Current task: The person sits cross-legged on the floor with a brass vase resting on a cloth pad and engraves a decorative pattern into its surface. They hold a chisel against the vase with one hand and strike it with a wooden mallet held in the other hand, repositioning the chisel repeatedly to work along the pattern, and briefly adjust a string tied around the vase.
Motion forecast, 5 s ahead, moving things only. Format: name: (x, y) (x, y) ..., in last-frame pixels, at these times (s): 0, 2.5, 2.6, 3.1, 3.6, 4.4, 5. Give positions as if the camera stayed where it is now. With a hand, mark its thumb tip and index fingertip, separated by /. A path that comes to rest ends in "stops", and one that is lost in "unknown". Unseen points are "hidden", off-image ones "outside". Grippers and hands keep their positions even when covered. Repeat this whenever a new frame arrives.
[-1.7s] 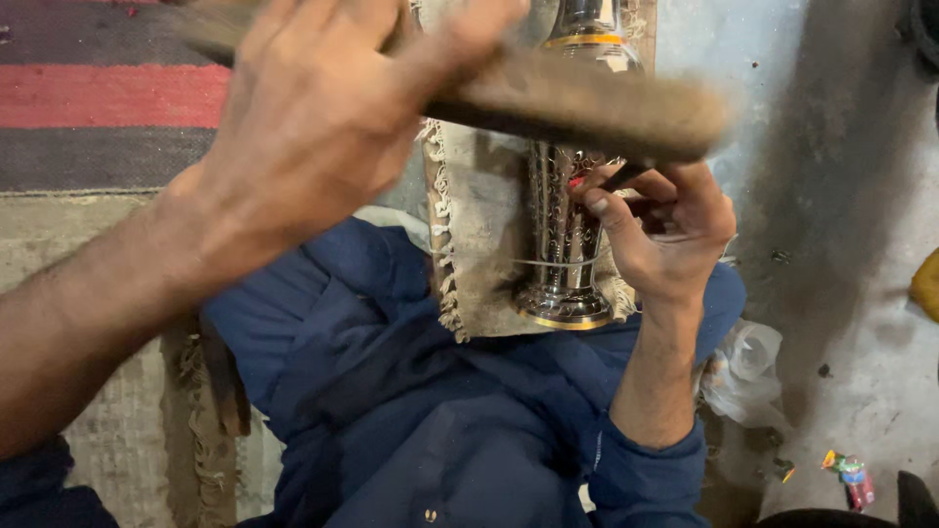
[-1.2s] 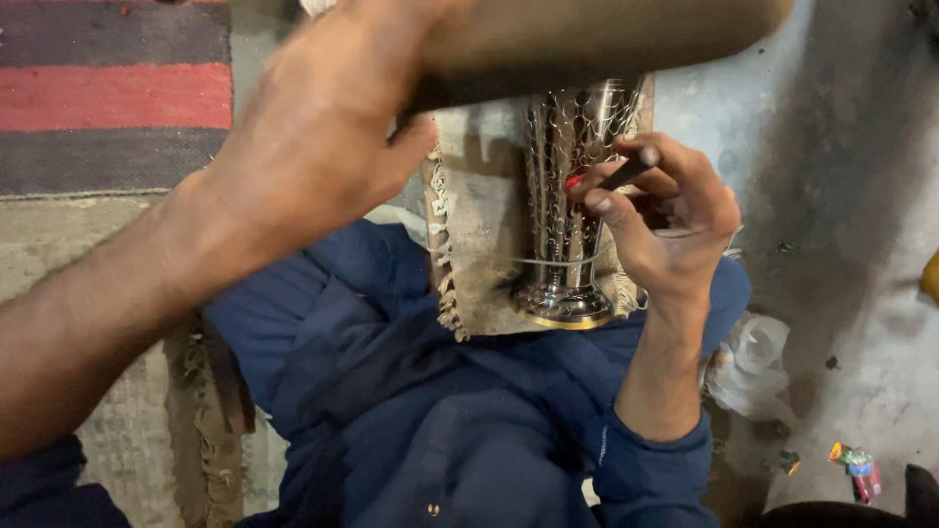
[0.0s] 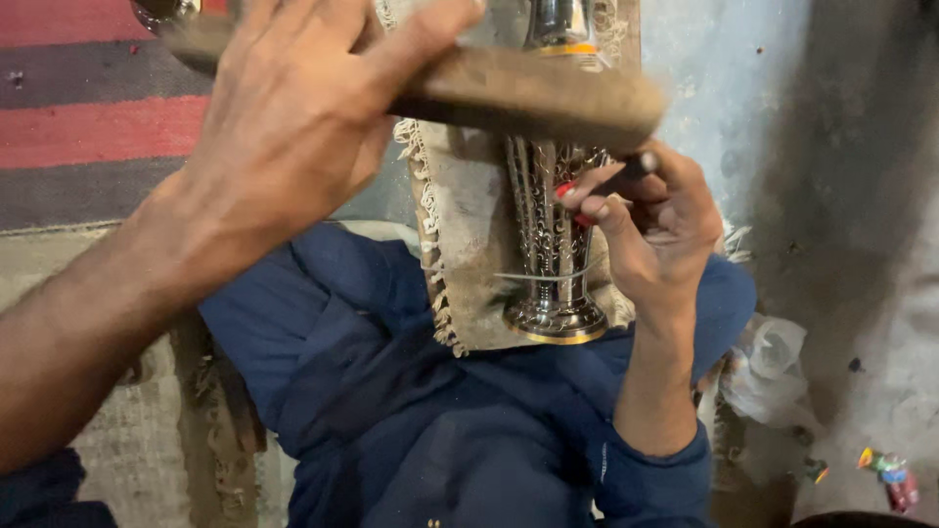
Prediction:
wooden mallet stick: (425, 81) hidden (455, 10) (477, 6) outside outside (462, 29)
dark metal chisel: (615, 182) (619, 113) (612, 118) (612, 121) (604, 126) (613, 114) (622, 112)
right hand: (595, 194)/(627, 154) (588, 127)/(633, 87) (587, 126)/(633, 87) (588, 133)/(627, 90) (585, 136)/(618, 93) (587, 133)/(623, 87) (595, 123)/(626, 76)

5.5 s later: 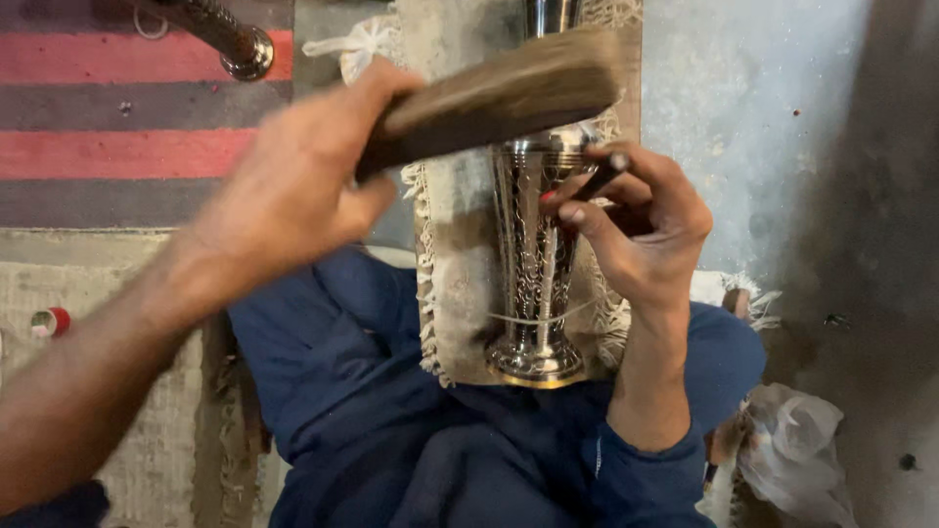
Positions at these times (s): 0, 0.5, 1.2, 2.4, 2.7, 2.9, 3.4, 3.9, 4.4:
wooden mallet stick: (455, 114) (410, 106) (486, 76) (456, 82) (477, 33) (413, 58) (373, 123) (469, 112) (515, 94)
left hand: (387, 179)/(404, 91) (380, 124)/(476, 29) (383, 106)/(455, 41) (378, 94)/(470, 13) (398, 118)/outside (384, 82)/outside (433, 219)/(423, 130) (389, 186)/(412, 103) (403, 119)/(507, 34)

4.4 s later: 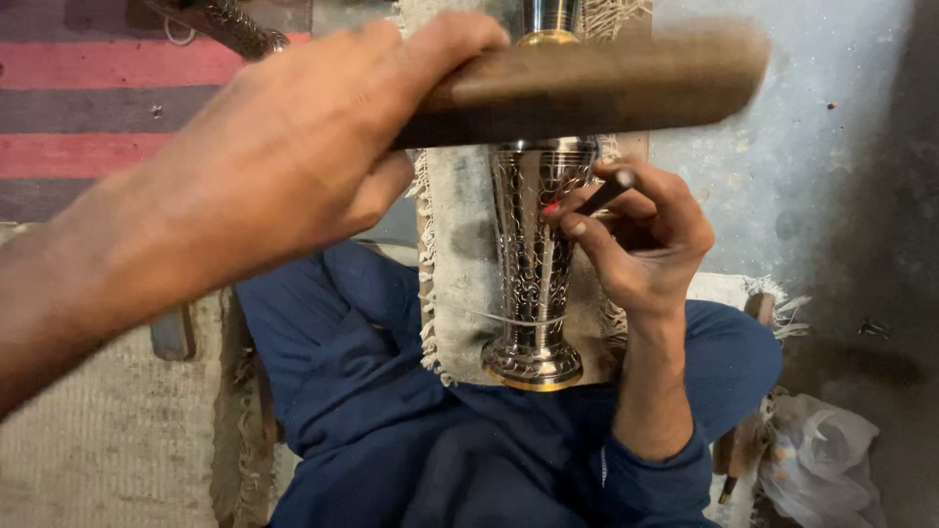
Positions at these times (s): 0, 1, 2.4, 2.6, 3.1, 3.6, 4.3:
wooden mallet stick: (506, 95) (515, 77) (475, 74) (412, 81) (435, 74) (316, 94) (475, 115)
dark metal chisel: (597, 201) (594, 204) (589, 204) (594, 195) (582, 194) (644, 194) (609, 214)
left hand: (395, 122)/(495, 35) (393, 118)/(456, 22) (389, 84)/(473, 15) (372, 94)/(460, 18) (382, 86)/(447, 15) (381, 205)/(344, 84) (390, 169)/(426, 83)
right hand: (573, 214)/(608, 168) (575, 217)/(598, 175) (574, 223)/(596, 170) (574, 214)/(600, 159) (569, 214)/(585, 167) (628, 203)/(662, 169) (584, 224)/(624, 186)

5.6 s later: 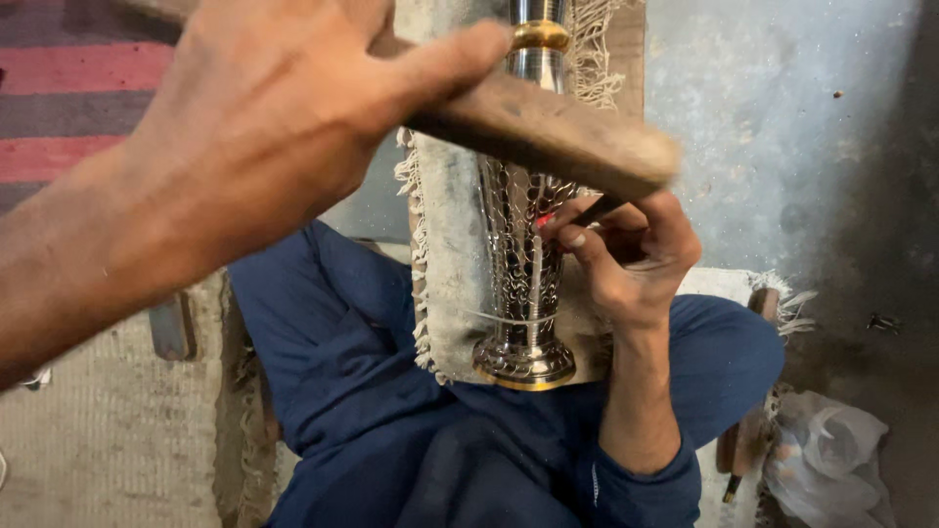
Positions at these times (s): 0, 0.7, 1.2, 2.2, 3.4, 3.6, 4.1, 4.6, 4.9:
wooden mallet stick: (433, 100) (528, 53) (438, 82) (354, 75) (360, 296) (360, 296) (391, 265) (413, 149) (430, 116)
dark metal chisel: (594, 213) (589, 214) (592, 212) (603, 195) (683, 295) (635, 260) (601, 242) stops
engraved brass vase: (525, 188) (525, 188) (525, 188) (525, 188) (541, 189) (528, 190) (471, 209) stops
left hand: (393, 90)/(489, 42) (387, 84)/(484, 25) (384, 81)/(492, 12) (324, 86)/(431, 17) (570, 399)/(582, 409) (534, 394)/(542, 392) (371, 312)/(378, 266) (367, 181)/(396, 94) (374, 171)/(414, 58)
right hand: (573, 227)/(607, 181) (574, 229)/(597, 179) (574, 231)/(600, 181) (596, 203)/(627, 162) (661, 292)/(705, 259) (615, 263)/(656, 222) (576, 244)/(611, 216) (580, 241)/(620, 209) (580, 241)/(622, 209)

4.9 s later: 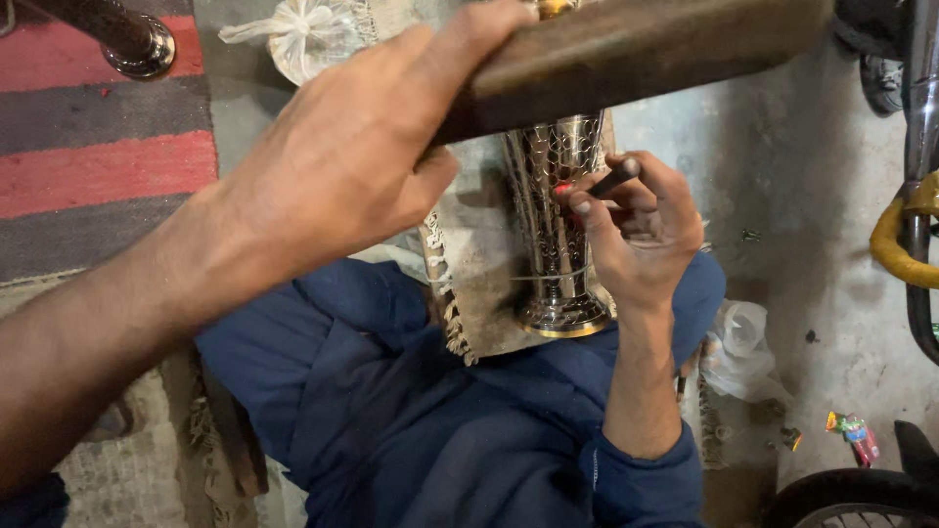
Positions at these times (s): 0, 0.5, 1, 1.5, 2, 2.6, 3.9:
wooden mallet stick: (536, 73) (469, 118) (476, 119) (481, 106) (485, 106) (505, 86) (428, 115)
dark metal chisel: (603, 185) (600, 185) (601, 186) (599, 188) (600, 189) (608, 177) (621, 211)
left hand: (431, 143)/(516, 19) (425, 126)/(510, 37) (420, 130)/(499, 37) (423, 108)/(503, 37) (428, 109)/(503, 26) (406, 129)/(486, 17) (455, 205)/(446, 120)
right hand: (582, 194)/(620, 159) (583, 192)/(621, 157) (584, 194)/(618, 156) (586, 197)/(610, 165) (589, 197)/(609, 164) (589, 186)/(617, 149) (595, 209)/(635, 192)

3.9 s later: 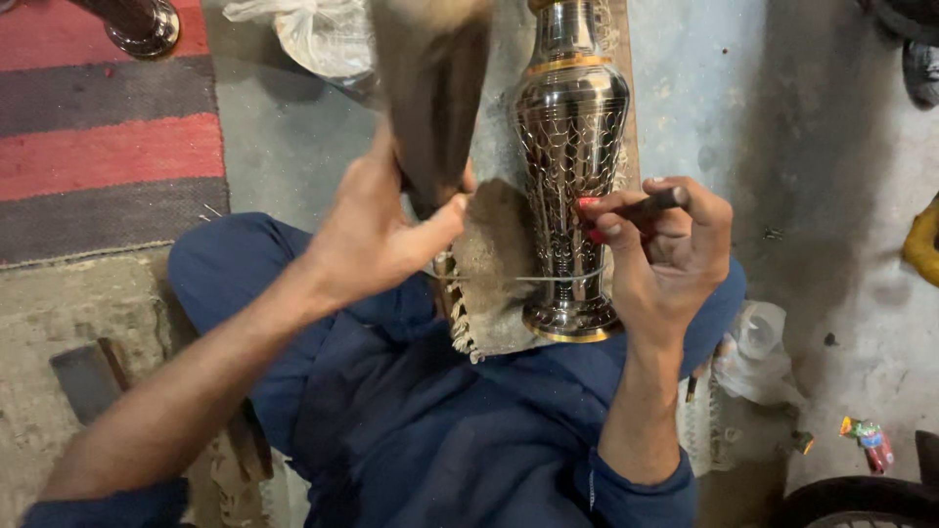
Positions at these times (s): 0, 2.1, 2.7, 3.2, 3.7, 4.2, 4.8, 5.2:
wooden mallet stick: (433, 103) (509, 124) (519, 98) (486, 95) (457, 92) (382, 268) (364, 283) (381, 269)
dark metal chisel: (640, 210) (623, 210) (627, 207) (636, 198) (660, 186) (715, 230) (689, 186) (573, 177)
engraved brass vase: (571, 147) (571, 147) (571, 147) (571, 147) (571, 147) (571, 147) (575, 150) (563, 127)
left hand: (461, 201)/(453, 108) (465, 84)/(532, 53) (430, 75)/(496, 51) unknown
right hand: (611, 206)/(657, 189) (611, 210)/(654, 177) (609, 209)/(642, 184) (613, 200)/(651, 176) (654, 196)/(693, 170) (706, 234)/(728, 202) (667, 198)/(678, 160) (583, 204)/(565, 161)

